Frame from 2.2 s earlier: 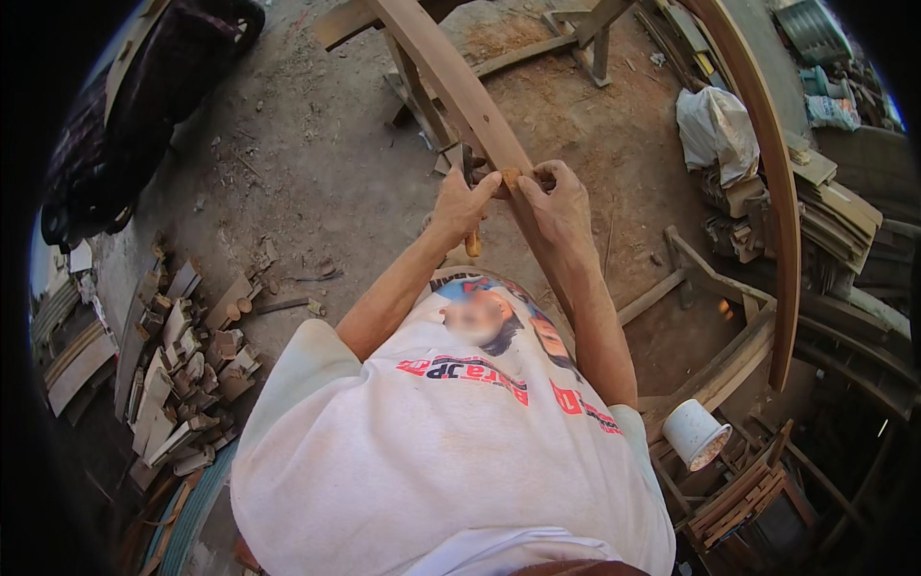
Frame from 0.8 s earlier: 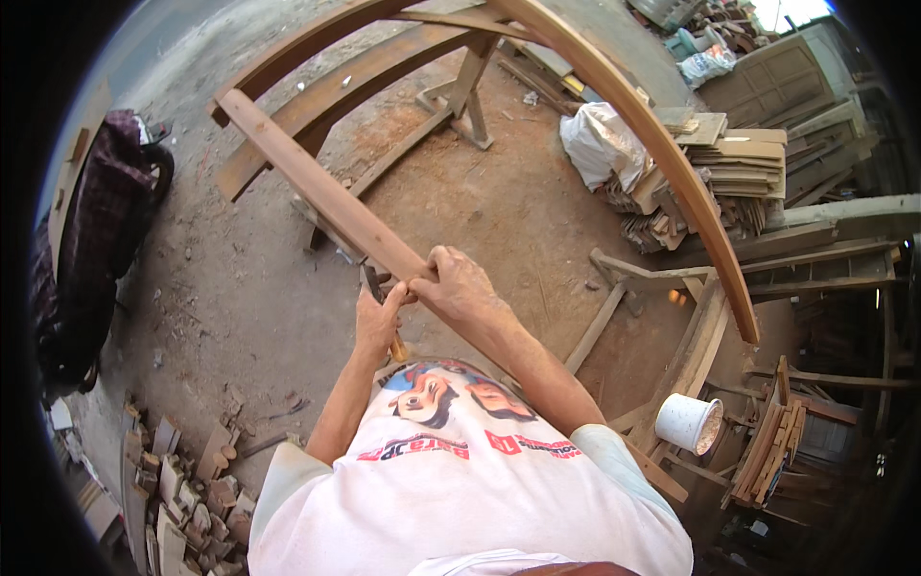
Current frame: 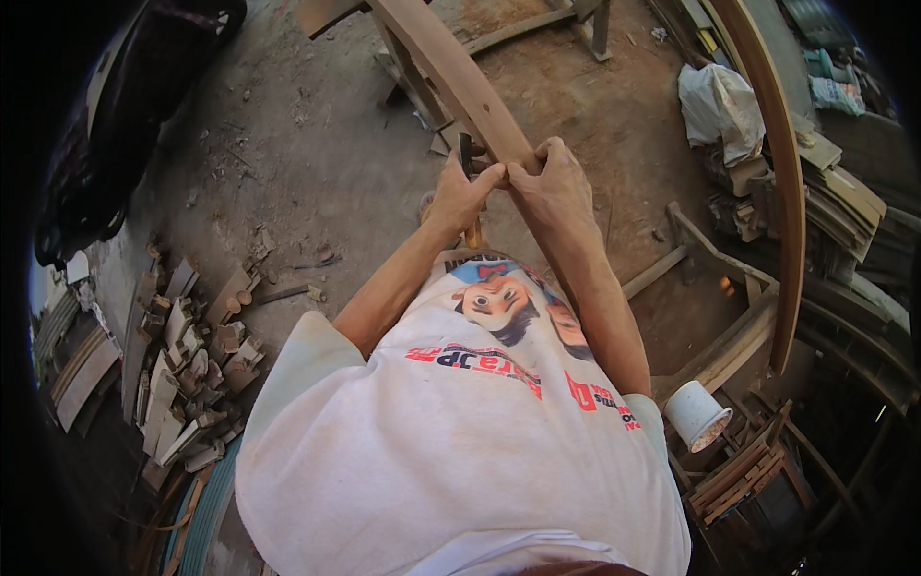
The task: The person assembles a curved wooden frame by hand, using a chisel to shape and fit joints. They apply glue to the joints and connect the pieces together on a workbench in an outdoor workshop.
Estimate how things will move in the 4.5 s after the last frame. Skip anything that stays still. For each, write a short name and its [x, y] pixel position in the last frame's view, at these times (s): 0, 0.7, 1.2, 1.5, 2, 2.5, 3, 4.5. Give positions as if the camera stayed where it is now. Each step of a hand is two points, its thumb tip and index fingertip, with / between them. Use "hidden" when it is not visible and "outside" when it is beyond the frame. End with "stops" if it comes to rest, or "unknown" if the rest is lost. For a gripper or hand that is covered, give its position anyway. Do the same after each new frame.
putty knife with yellow handle: [469, 187] [468, 177] [474, 174] [468, 174] [445, 178] [408, 209] [418, 202] [298, 220]
left hand: [503, 165]/[485, 152] [496, 154]/[486, 151] [501, 156]/[491, 156] [494, 152]/[490, 157] [472, 155]/[464, 161] [436, 191]/[429, 189] [435, 185]/[440, 185] [305, 204]/[311, 212]
right hand: [515, 165]/[542, 158] [516, 164]/[541, 162] [521, 168]/[546, 161] [495, 197]/[526, 151] [507, 204]/[566, 173] [499, 203]/[558, 177] [569, 223]/[615, 225] [444, 241]/[458, 244]

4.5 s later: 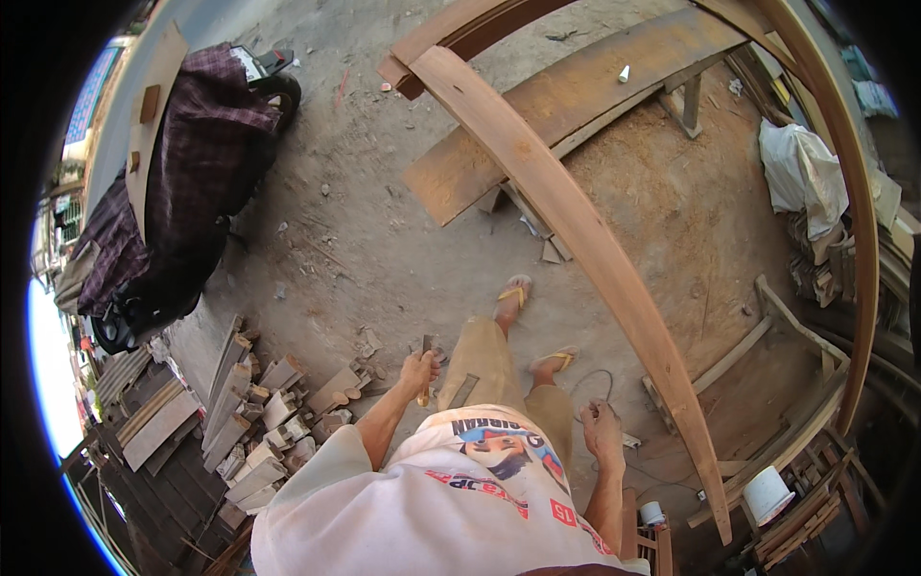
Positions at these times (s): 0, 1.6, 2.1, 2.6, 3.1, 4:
putty knife with yellow handle: [426, 366] [446, 332] [409, 303] [396, 31] [431, 42] [435, 36]
large wooden door frame: [612, 274] [612, 274] [612, 274] [612, 274] [609, 285] [590, 270]
left hand: [432, 352]/[437, 355] [454, 323]/[456, 330] [416, 293]/[417, 292] [394, 39]/[389, 26] [434, 39]/[434, 25] [438, 50]/[440, 33]
right hand: [585, 408]/[594, 402] [586, 409]/[588, 406] [579, 424]/[573, 413] [686, 200]/[699, 163] outside outside

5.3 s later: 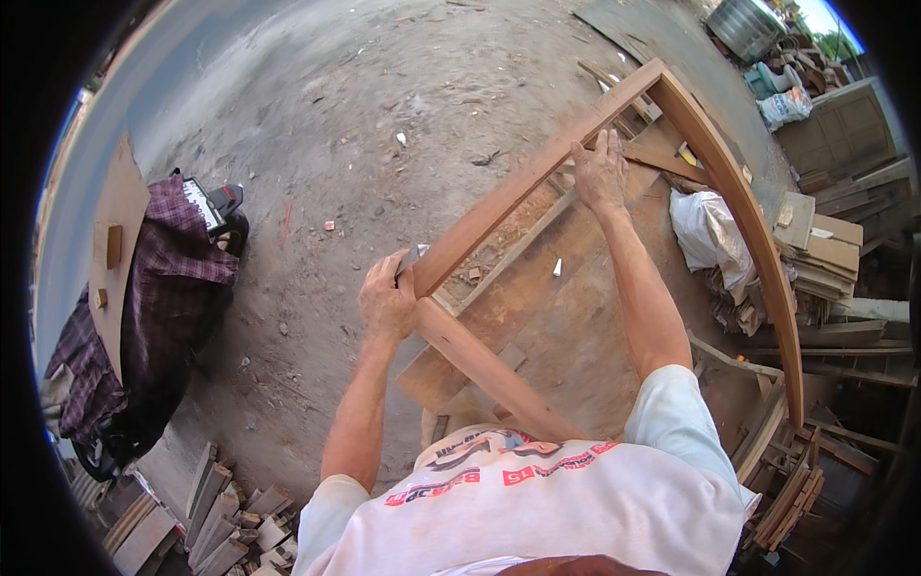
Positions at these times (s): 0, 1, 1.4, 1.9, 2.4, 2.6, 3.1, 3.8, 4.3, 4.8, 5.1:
putty knife with yellow handle: [404, 265] [486, 289] [664, 474] [673, 503] [683, 493] [632, 511] [558, 524] [624, 502] [673, 516] [692, 495] [693, 480]
large wooden door frame: [518, 396] [607, 457] stops
left hand: [405, 264]/[402, 253] [501, 296]/[507, 264] [669, 480]/[671, 464] [674, 508]/[677, 502] [684, 502]/[689, 491] [638, 515]/[643, 505] [561, 527]/[566, 517] [626, 510]/[628, 501] [675, 524]/[669, 516] [692, 506]/[686, 496] [694, 491]/[688, 481]
right hand: [562, 147]/[594, 126] [663, 487]/[662, 483] [610, 555]/[612, 550] [617, 541]/[617, 535] [653, 515]/[650, 511] [646, 512]/[645, 506] [569, 528]/[570, 519] [574, 529]/[574, 522] [609, 549]/[608, 545] [662, 538]/[658, 533] [735, 526]/[735, 523]

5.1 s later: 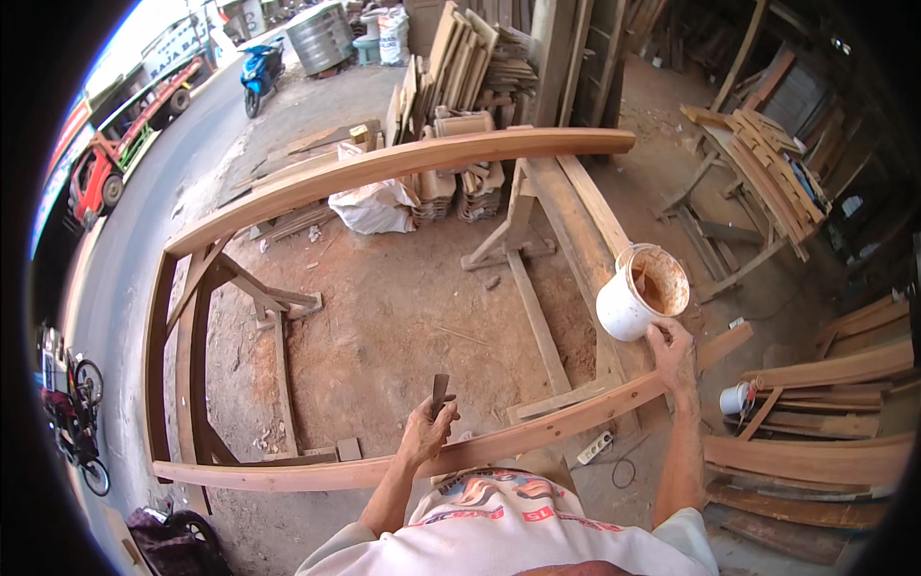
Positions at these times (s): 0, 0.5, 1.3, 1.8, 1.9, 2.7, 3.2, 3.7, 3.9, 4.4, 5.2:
putty knife with yellow handle: [437, 397] [404, 461] [433, 486] [531, 422] [530, 434] [357, 518] [421, 545] [458, 573] [442, 566] outside [427, 565]
small white glue bottle: hidden hidden hidden [577, 417] [562, 431] [475, 498] [508, 480] [493, 443] [456, 459] [421, 460] [417, 462]
left hand: [452, 405]/[451, 400] [420, 457]/[418, 451] [447, 480]/[442, 475] [562, 432]/[554, 421] [563, 439]/[557, 430] [355, 502]/[359, 493] [407, 538]/[420, 531] [452, 566]/[466, 562] [429, 559]/[443, 554] [414, 571]/[428, 566] [419, 559]/[432, 553]
right hand: [647, 328]/[651, 321] [630, 271]/[637, 266] [650, 252]/[651, 247] [577, 415]/[576, 403] [567, 431]/[565, 418] [480, 512]/[471, 492] [515, 491]/[506, 475] [494, 453]/[488, 441] [460, 467]/[454, 456] [421, 468]/[422, 458] [414, 468]/[418, 461]

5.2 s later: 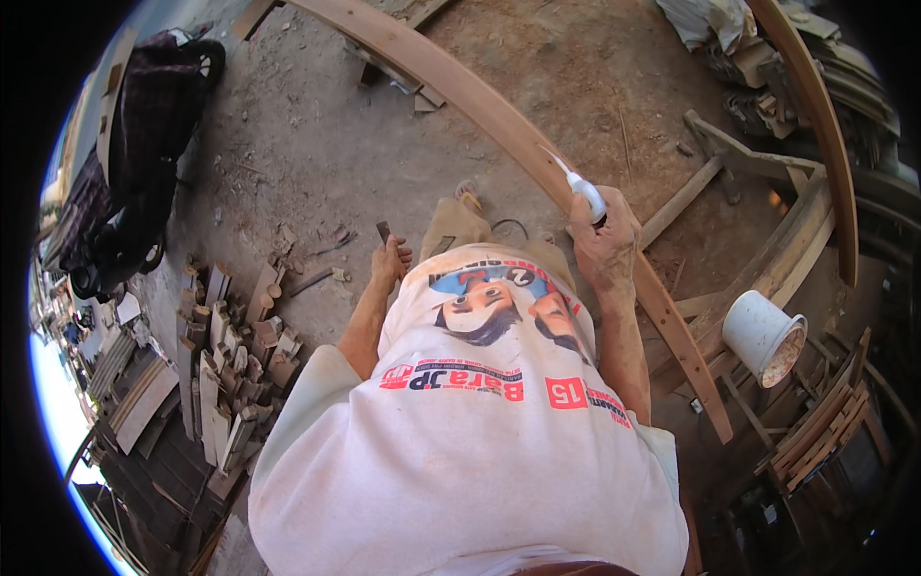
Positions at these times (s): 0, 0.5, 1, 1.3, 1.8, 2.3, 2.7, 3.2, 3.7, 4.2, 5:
putty knife with yellow handle: [389, 245] [391, 246] [391, 244] [392, 242] [391, 242] [393, 235] [383, 235] [373, 236] stops
small white glue bottle: [586, 194] [584, 193] [584, 192] [582, 192] [583, 192] [600, 170] [514, 96] [460, 49] [458, 49] [457, 49] [451, 54]
right hand: [578, 195]/[586, 193] [577, 193]/[584, 194] [576, 192]/[585, 192] [576, 192]/[584, 192] [575, 190]/[583, 192] [598, 171]/[592, 171] [514, 97]/[509, 104] [455, 52]/[462, 58] [449, 48]/[461, 52] [448, 48]/[462, 51] [442, 53]/[457, 59]

